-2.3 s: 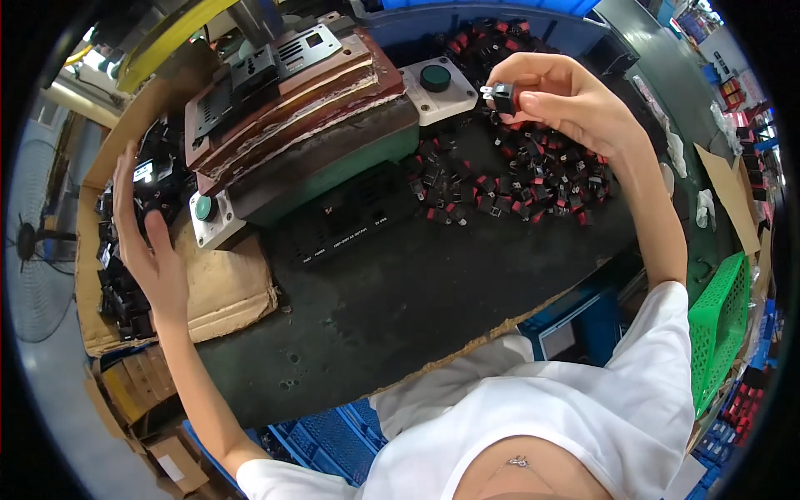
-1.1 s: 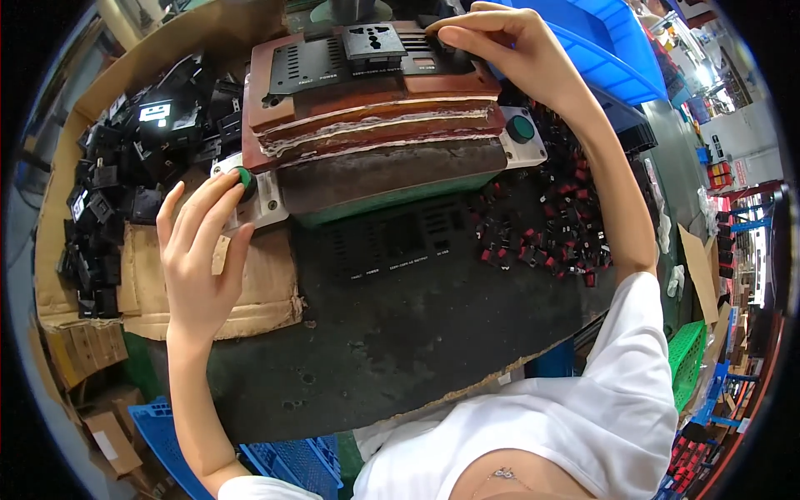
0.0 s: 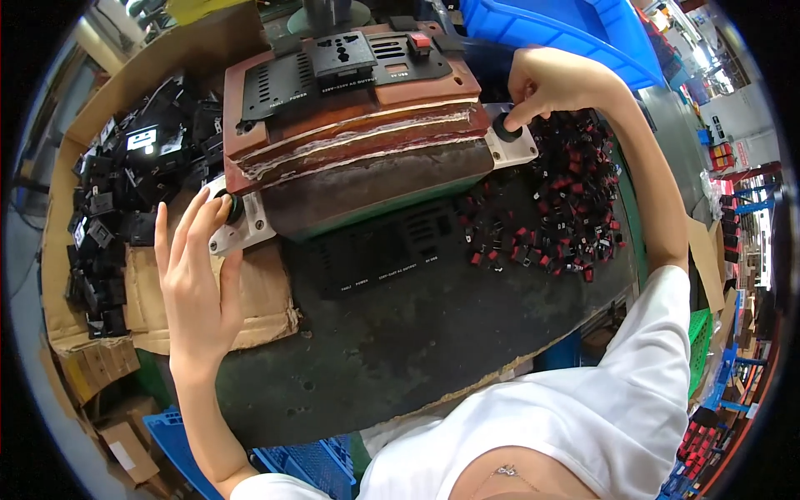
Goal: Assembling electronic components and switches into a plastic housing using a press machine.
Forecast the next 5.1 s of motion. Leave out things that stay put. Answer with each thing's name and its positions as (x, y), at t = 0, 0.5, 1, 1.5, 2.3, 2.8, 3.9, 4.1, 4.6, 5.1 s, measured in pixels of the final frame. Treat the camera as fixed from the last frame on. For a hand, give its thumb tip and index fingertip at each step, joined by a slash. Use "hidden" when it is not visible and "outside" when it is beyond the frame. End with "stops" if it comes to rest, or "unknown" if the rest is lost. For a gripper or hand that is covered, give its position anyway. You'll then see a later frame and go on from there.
red rocker switch: (419, 45) (419, 45) (419, 45) (419, 45) (436, 167) (442, 233) (474, 278) (452, 284) (423, 302) (197, 401)
black panel with socket: (342, 69) (342, 69) (342, 69) (342, 69) (320, 231) (369, 264) (388, 290) (369, 298) (324, 325) (209, 439)
left hand: (228, 246)/(218, 197) (230, 242)/(221, 201) (196, 246)/(149, 210) (193, 250)/(156, 211) (242, 293)/(241, 242) (292, 286)/(298, 281) (195, 398)/(323, 279) (291, 354)/(315, 286) (325, 355)/(301, 284) (220, 459)/(168, 427)
right hand: (513, 124)/(534, 114) (511, 123)/(518, 106) (515, 122)/(517, 106) (486, 48)/(485, 35) (372, 234)/(311, 218) (447, 255)/(460, 234) (459, 250)/(481, 296) (450, 258)/(460, 300) (460, 246)/(472, 304) (471, 197)/(485, 241)

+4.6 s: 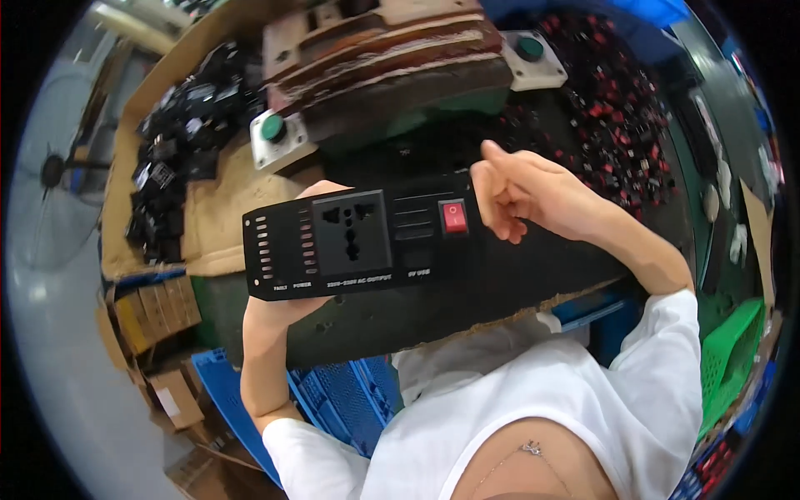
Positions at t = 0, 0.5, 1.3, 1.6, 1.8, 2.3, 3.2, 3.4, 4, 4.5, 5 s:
red rocker switch: (454, 216) (219, 278) hidden hidden hidden hidden hidden hidden hidden hidden hidden
black panel with socket: (356, 237) (224, 346) hidden hidden hidden hidden hidden hidden hidden hidden hidden
black slotted panel: (412, 166) (412, 166) (412, 166) (412, 160) (420, 157) (394, 126) outside (363, 9) stops
black power socket: hidden hidden hidden hidden hidden hidden (115, 158) (110, 132) outside (344, 7) (354, 3)
left hand: (353, 265)/(336, 195) (231, 359)/(192, 325) (234, 426)/(192, 398) (202, 395)/(172, 351) (161, 296)/(161, 249) (174, 166)/(161, 149) (117, 164)/(107, 158) (96, 150)/(112, 142) (324, 21)/outside (335, 30)/(327, 2) (331, 23)/outside
right hand: (482, 150)/(502, 218) (499, 114)/(519, 159) (483, 147)/(485, 150) (460, 172)/(447, 147) (462, 172)/(453, 153) (415, 119)/(387, 111) outside (527, 29)/(509, 17) (556, 118)/(552, 109) stops

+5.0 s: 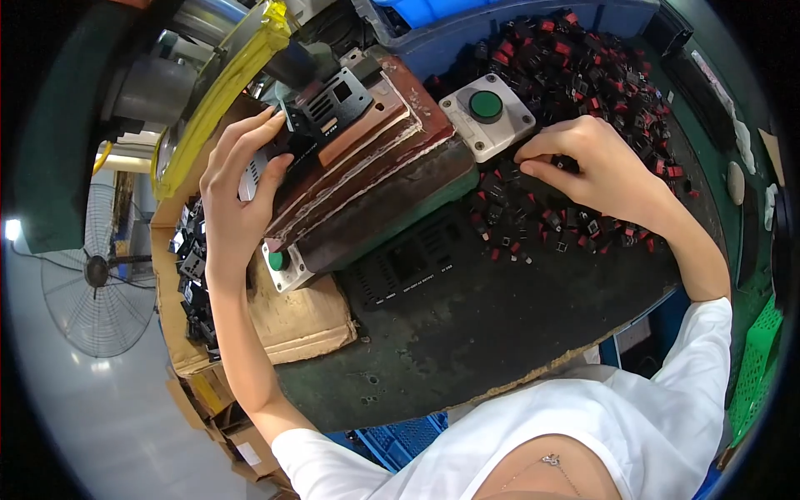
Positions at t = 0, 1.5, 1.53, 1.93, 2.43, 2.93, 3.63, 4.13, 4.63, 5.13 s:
red rocker switch: hidden hidden hidden (533, 147) (380, 45) (373, 62) (366, 68) stops
left hand: (285, 155)/(282, 119) (268, 281)/(263, 272) (275, 279)/(269, 271) (299, 282)/(279, 269) (307, 290)/(277, 271) (305, 292)/(276, 272) (307, 291)/(276, 270) (309, 290)/(282, 276) stops
right hand: (534, 169)/(530, 159) (539, 221)/(534, 199) (539, 221)/(533, 200) (536, 172)/(511, 152) (374, 63)/(328, 50) (349, 81)/(325, 51) (345, 89)/(316, 59) (533, 146)/(559, 107) (519, 140)/(554, 108) (522, 171)/(541, 134)

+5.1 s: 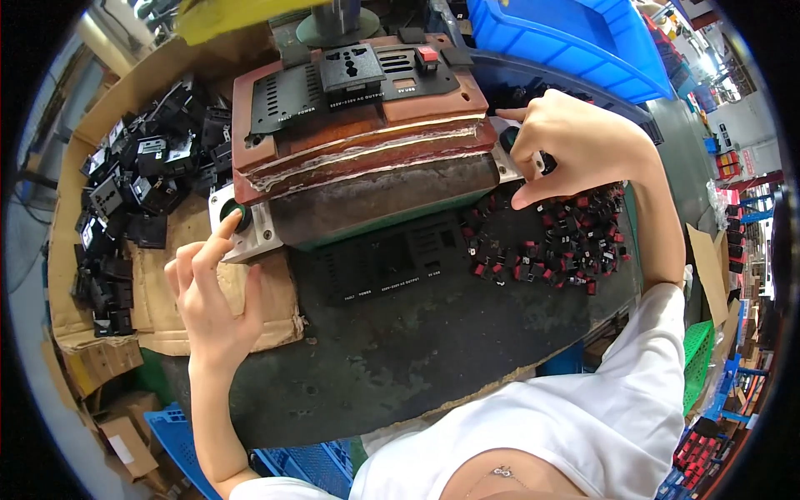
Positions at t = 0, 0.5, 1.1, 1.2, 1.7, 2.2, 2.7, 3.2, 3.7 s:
black slotted panel: (351, 84) (351, 84) (351, 84) (350, 83) (337, 71) (337, 67) (334, 275) (353, 284) (348, 290)
black power socket: (350, 69) (350, 69) (350, 69) (351, 73) (353, 63) (352, 76) (339, 277) (343, 270) (335, 283)
red rocker switch: (426, 59) (426, 59) (426, 59) hidden hidden hidden hidden (423, 233) (421, 257)
left hand: (246, 270)/(229, 246) (240, 267)/(216, 243) (196, 272)/(172, 268) (196, 274)/(174, 271) (183, 279)/(171, 286) (233, 274)/(212, 263) (291, 326)/(288, 299) (293, 309)/(289, 296) (293, 323)/(291, 314)
right hand: (524, 203)/(549, 179) (520, 203)/(541, 177) (481, 68)/(488, 67) (428, 85)/(418, 54) (349, 83)/(332, 35) (380, 76)/(360, 43) (410, 290)/(389, 300) (436, 287)/(453, 274) (439, 278)/(443, 252)

